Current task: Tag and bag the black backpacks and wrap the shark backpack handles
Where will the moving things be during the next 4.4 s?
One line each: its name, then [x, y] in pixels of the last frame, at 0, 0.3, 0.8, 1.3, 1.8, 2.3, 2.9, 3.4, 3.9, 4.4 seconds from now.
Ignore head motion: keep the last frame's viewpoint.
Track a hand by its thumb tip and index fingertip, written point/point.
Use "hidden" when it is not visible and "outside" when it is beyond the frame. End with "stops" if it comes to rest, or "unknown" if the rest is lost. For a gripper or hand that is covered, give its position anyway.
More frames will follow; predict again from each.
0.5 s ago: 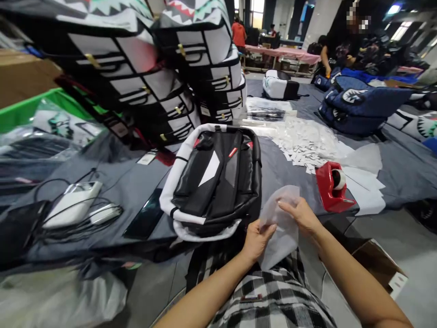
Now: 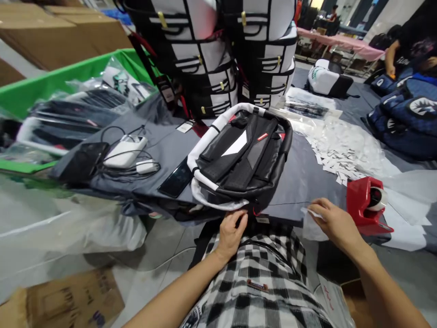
translucent white wrapping sheet: [313, 225] [294, 231] [291, 244] [253, 211] [254, 210] [253, 211] [253, 211] [256, 209] [246, 209] [249, 215]
dark red hang tag with white barcode label: [262, 220] [262, 220] [265, 248] [271, 237] [271, 233] [271, 233] [269, 233] [271, 233] hidden hidden
left hand: [247, 216]/[249, 212] [263, 217]/[261, 212] [265, 221]/[264, 230] [255, 227]/[256, 223] [236, 220]/[248, 209] [241, 212]/[247, 201] [243, 224]/[242, 218] [249, 207]/[249, 202] [250, 206]/[247, 207] [251, 205]/[250, 203]
right hand: [309, 212]/[305, 211] [288, 216]/[284, 214] [256, 214]/[266, 219] [255, 205]/[264, 208] [257, 204]/[264, 207] [258, 204]/[262, 206] [258, 204]/[262, 207] [258, 202]/[261, 206] [250, 204]/[253, 211] [254, 210]/[251, 212]

